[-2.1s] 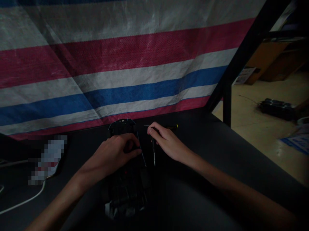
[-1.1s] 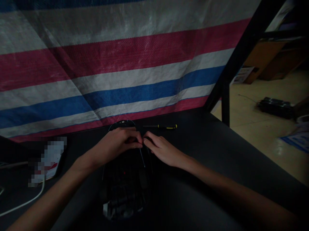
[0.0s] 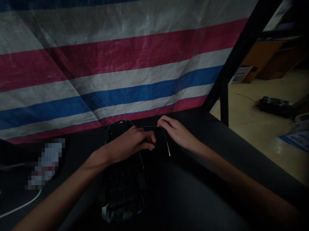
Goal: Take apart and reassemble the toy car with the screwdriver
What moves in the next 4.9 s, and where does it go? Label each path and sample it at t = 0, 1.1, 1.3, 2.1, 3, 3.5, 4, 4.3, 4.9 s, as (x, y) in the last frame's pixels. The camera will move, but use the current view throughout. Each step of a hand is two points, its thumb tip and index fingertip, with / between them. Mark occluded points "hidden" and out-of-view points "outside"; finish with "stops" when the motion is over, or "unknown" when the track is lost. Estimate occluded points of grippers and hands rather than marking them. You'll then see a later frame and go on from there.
black-handled screwdriver: (166, 137) (92, 152) (90, 154) (91, 151) (93, 148) (92, 152) (93, 151) (93, 150) (95, 147)
left hand: (155, 147)/(156, 148) (105, 150)/(107, 134) (105, 151)/(108, 135) (105, 151)/(109, 137) (104, 152)/(108, 140) (104, 154)/(105, 146) (103, 152)/(107, 144) (103, 153)/(104, 147) (103, 151)/(107, 145)
right hand: (159, 122)/(158, 128) (86, 143)/(90, 147) (82, 149)/(88, 151) (88, 153)/(88, 149) (85, 150)/(87, 149) (85, 158)/(82, 156) (84, 156)/(86, 154) (84, 156)/(88, 154) (87, 151)/(89, 150)

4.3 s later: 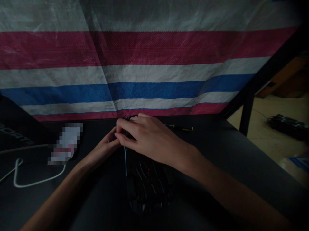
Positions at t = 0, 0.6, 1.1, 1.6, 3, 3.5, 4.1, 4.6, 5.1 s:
right hand: (118, 139)/(118, 137) (120, 135)/(120, 134) (122, 138)/(118, 133) (119, 141)/(115, 139) (122, 141)/(113, 135) (116, 140)/(117, 137) (119, 139)/(115, 136) (121, 135)/(116, 130) (131, 134)/(122, 139)

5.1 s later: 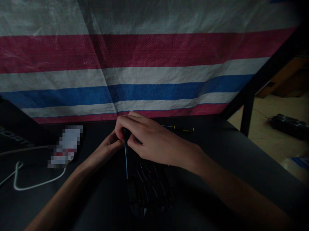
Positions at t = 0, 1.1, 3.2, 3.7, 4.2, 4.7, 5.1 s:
right hand: (132, 137)/(123, 143) (114, 137)/(111, 133) (118, 136)/(110, 133) (133, 135)/(119, 138) (125, 135)/(116, 142) (114, 137)/(107, 134) (126, 138)/(109, 132)

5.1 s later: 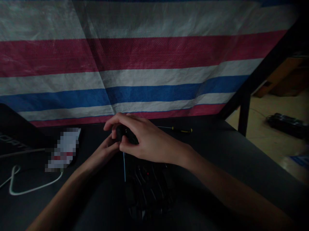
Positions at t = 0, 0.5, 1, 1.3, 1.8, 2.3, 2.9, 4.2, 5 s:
black-handled screwdriver: (122, 133) (122, 133) (119, 137) (122, 133) (123, 134) (121, 137) (123, 134) (121, 146) (121, 137)
left hand: (123, 143)/(125, 134) (124, 144)/(123, 140) (123, 143)/(125, 133) (124, 144)/(124, 136) (123, 144)/(125, 137) (123, 142)/(126, 132) (123, 143)/(125, 134) unknown
right hand: (123, 141)/(106, 135) (127, 138)/(111, 141) (112, 140)/(108, 137) (124, 140)/(107, 139) (128, 136)/(106, 138) (112, 138)/(110, 136) (126, 141)/(105, 139) (109, 148)/(111, 147) (124, 147)/(112, 148)

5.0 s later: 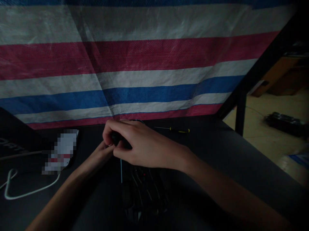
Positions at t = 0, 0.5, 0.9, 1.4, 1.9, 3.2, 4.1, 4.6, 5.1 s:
black-handled screwdriver: (117, 139) (118, 135) (119, 136) (120, 139) (124, 138) (112, 137) (116, 136) (111, 140) (109, 141)
right hand: (119, 148)/(107, 149) (126, 141)/(107, 142) (124, 139)/(110, 145) (114, 133)/(112, 132) (123, 114)/(110, 128) (94, 137)/(103, 143) (119, 144)/(104, 146) (100, 141)/(104, 142) (112, 148)/(95, 148)

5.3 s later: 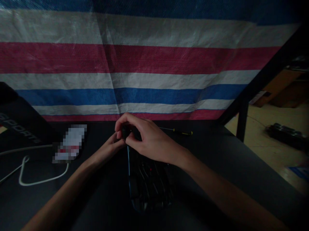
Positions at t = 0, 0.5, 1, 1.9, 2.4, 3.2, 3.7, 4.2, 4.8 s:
black-handled screwdriver: (126, 132) (128, 130) (127, 130) (127, 129) (121, 136) (128, 131) (129, 131) (124, 133) (129, 130)
right hand: (128, 138)/(117, 134) (136, 132)/(122, 133) (116, 130)/(118, 129) (133, 135)/(118, 128) (112, 138)/(114, 137) (128, 140)/(118, 135) (132, 136)/(122, 130) (118, 133)/(117, 132) (131, 136)/(122, 135)

